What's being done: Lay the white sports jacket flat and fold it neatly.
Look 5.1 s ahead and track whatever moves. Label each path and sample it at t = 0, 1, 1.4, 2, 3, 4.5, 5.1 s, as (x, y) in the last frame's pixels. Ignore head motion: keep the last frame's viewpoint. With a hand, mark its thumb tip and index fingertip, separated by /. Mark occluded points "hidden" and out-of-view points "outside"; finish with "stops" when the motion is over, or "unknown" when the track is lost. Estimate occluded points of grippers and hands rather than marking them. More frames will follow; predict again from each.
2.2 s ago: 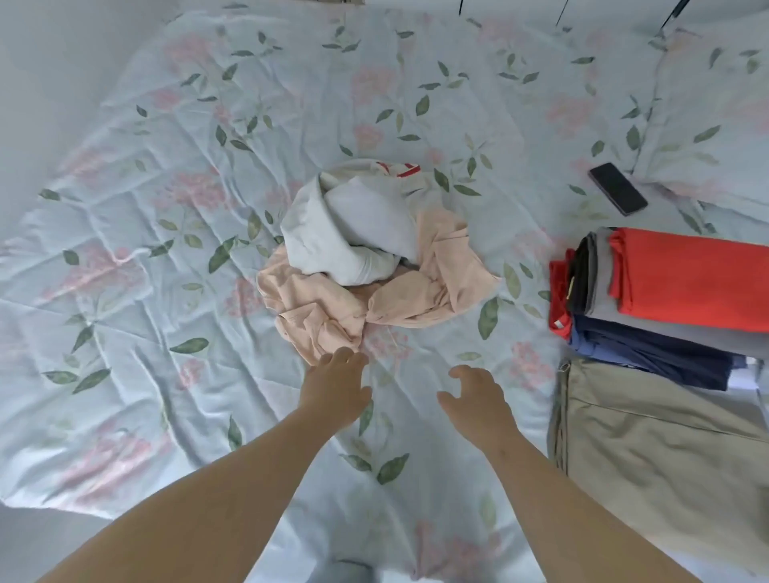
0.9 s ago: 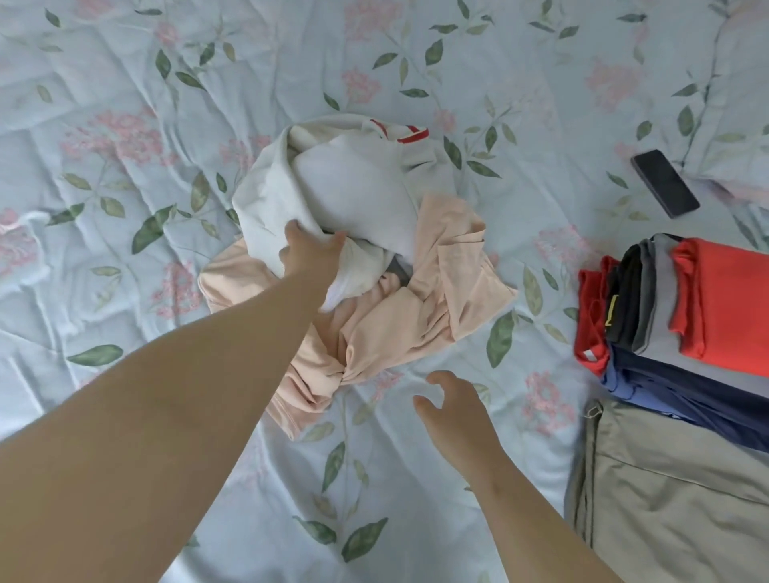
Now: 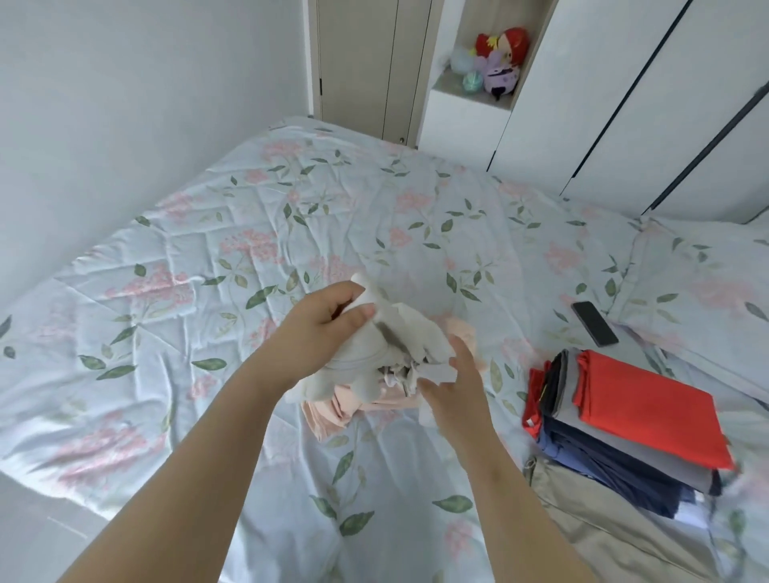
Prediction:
white sports jacket with red stripes: (379, 346) (357, 443) (402, 410) (348, 422) (187, 383) outside (49, 334)
left hand: (372, 304)/(362, 320) (339, 347)/(311, 370) (410, 319)/(389, 337) (319, 229)/(328, 246) (123, 300)/(166, 300) outside outside
right hand: (419, 380)/(443, 333) (476, 340)/(468, 333) (538, 247)/(530, 243) (438, 338)/(431, 340) (250, 295)/(198, 331) outside (46, 236)/(124, 220)

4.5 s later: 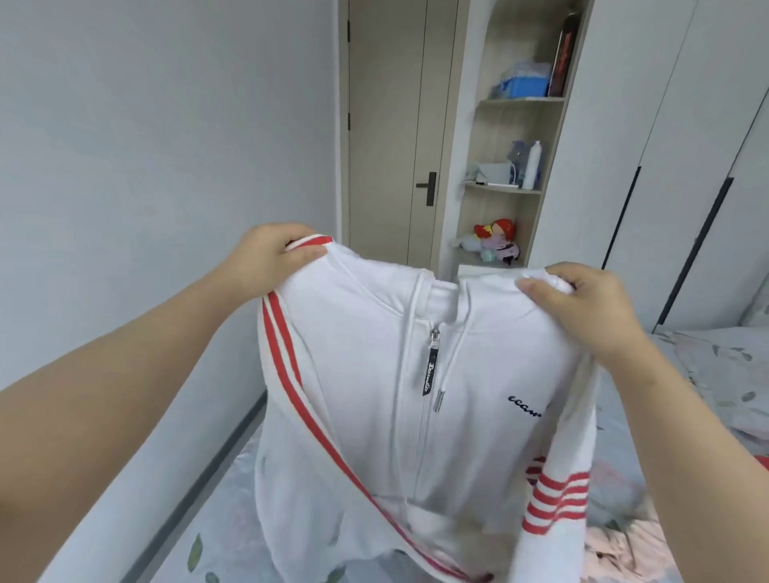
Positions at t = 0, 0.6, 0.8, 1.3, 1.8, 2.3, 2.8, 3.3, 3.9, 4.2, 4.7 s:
white sports jacket with red stripes: (421, 415) (403, 522) (406, 527) (406, 417) (406, 417) (382, 427) (399, 470) (393, 476) (403, 488) (404, 473) (396, 471)
left hand: (323, 248)/(323, 254) (331, 393)/(339, 394) (350, 413)/(354, 419) (370, 342)/(365, 318) (345, 467)/(334, 449) (294, 413)/(297, 408) (342, 516)/(336, 510) (321, 570)/(325, 549) (358, 529)/(363, 524) (372, 515)/(362, 500) (296, 574)/(314, 547)
right hand: (520, 278)/(531, 292) (466, 424)/(463, 404) (465, 438)/(454, 421) (459, 346)/(471, 320) (406, 479)/(410, 460) (383, 497)/(394, 479) (390, 516)/(395, 497) (430, 582)/(444, 569) (470, 500)/(474, 502) (439, 508)/(447, 499) (441, 544)/(458, 516)

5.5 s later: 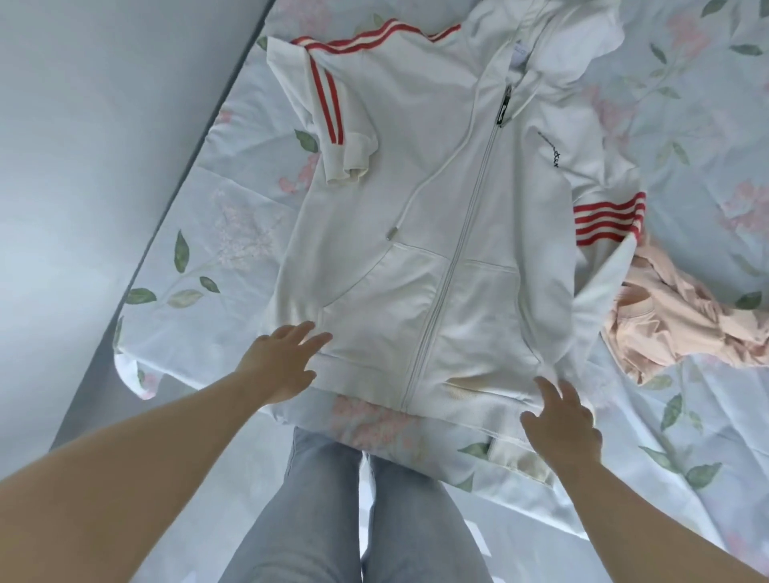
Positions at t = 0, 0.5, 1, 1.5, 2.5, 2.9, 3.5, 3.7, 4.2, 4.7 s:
white sports jacket with red stripes: (457, 228) (457, 228) (494, 213) (478, 217) (654, 116) (550, 136) (472, 187) (473, 193) (468, 198) (465, 200)
left hand: (316, 369)/(329, 330) (445, 303)/(458, 271) (482, 268)/(473, 256) (560, 240)/(564, 205) outside outside (407, 30)/(416, 34) (381, 65)/(385, 72) (365, 74)/(364, 80) (351, 123)/(333, 107)
right hand: (529, 415)/(534, 380) (579, 333)/(593, 335) outside (645, 259)/(693, 264) outside (767, 113)/outside (576, 228)/(573, 202) (614, 251)/(614, 238) (625, 186)/(632, 195) (431, 173)/(436, 142)

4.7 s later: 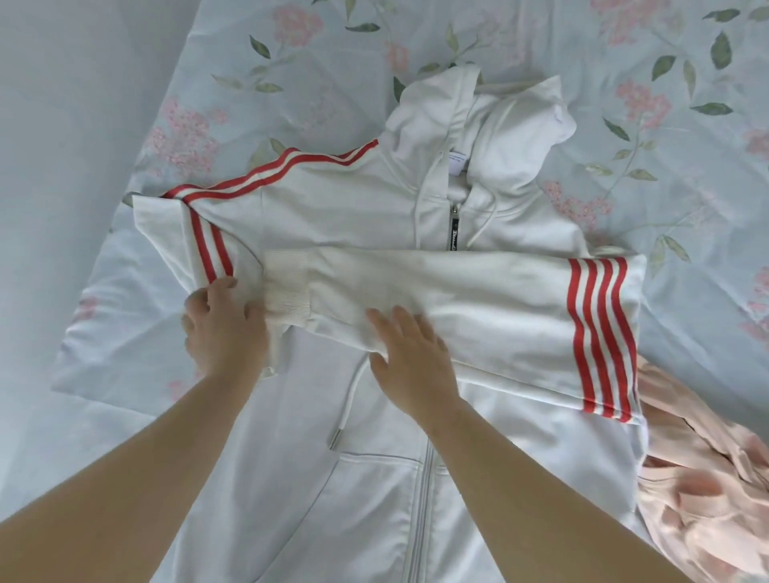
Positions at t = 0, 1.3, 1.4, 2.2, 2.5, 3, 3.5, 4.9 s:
white sports jacket with red stripes: (427, 355) (242, 475) (228, 496) (430, 365) (431, 361) (431, 354) (435, 333) (436, 336)
left hand: (254, 300)/(227, 279) outside outside (349, 337)/(354, 349) (350, 299)/(351, 307) (328, 324)/(319, 342) (426, 229)/(411, 191) (422, 187)/(400, 193)
right hand: (373, 349)/(372, 302) outside outside (576, 364)/(598, 355) (569, 327)/(587, 331) (579, 341)/(632, 322) (528, 216)/(539, 199) (503, 234)/(521, 241)

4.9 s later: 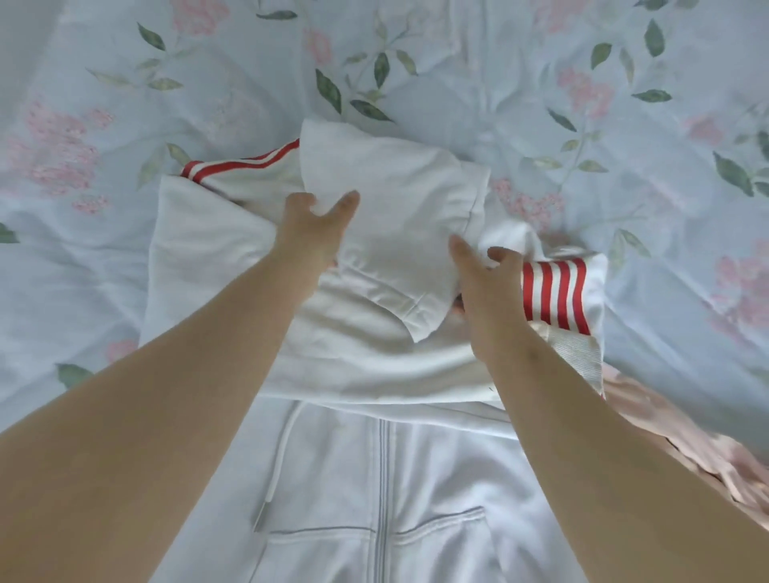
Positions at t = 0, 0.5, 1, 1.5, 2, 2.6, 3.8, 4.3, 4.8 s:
white sports jacket with red stripes: (384, 367) (377, 394) (367, 407) (377, 421) (377, 449) (380, 494) (372, 546) (367, 564) (366, 489)
left hand: (350, 191)/(327, 201) (270, 274)/(285, 299) (294, 279)/(288, 270) (317, 357)/(317, 320) (295, 402)/(295, 385) (287, 509)/(257, 493) outside outside (137, 404)/(195, 385)
right hand: (449, 241)/(472, 248) (473, 312)/(470, 329) (495, 310)/(502, 292) (450, 384)/(453, 342) (460, 430)/(457, 406) (456, 544)/(467, 527) outside outside (669, 483)/(643, 451)

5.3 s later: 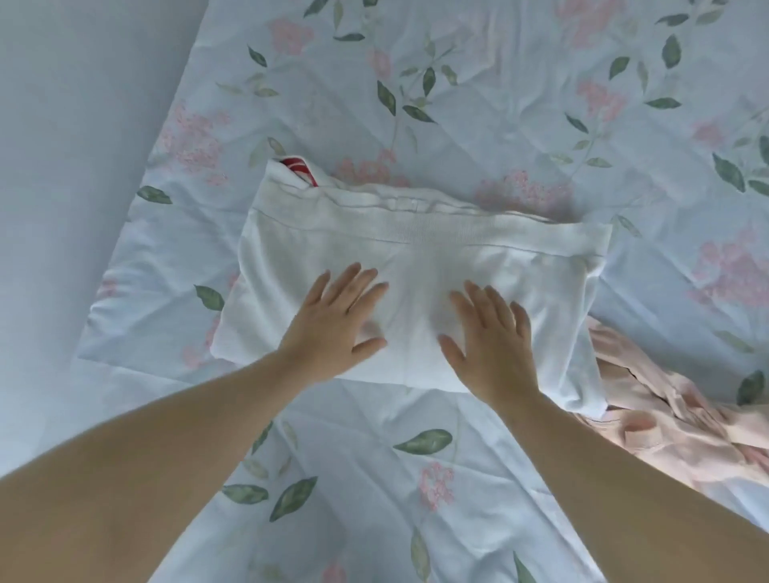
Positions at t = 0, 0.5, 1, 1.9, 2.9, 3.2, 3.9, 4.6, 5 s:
white sports jacket with red stripes: (415, 288) (410, 288) (383, 453) (413, 452) (384, 459) (384, 459) (346, 428) (371, 440) (380, 434)
left hand: (381, 339)/(378, 284) (297, 356)/(348, 323) (272, 514)/(311, 490) (381, 346)/(379, 330) (417, 447)/(419, 392) (282, 413)/(292, 380) (226, 311)/(220, 294) (228, 404)/(190, 368) (409, 394)/(424, 322)
right hand: (443, 336)/(454, 297) (473, 360)/(440, 316) (434, 553)/(392, 492) (610, 437)/(620, 418) outside/(596, 549) (441, 446)/(437, 407) (437, 348)/(449, 333) (410, 481)/(440, 456) (437, 544)/outside

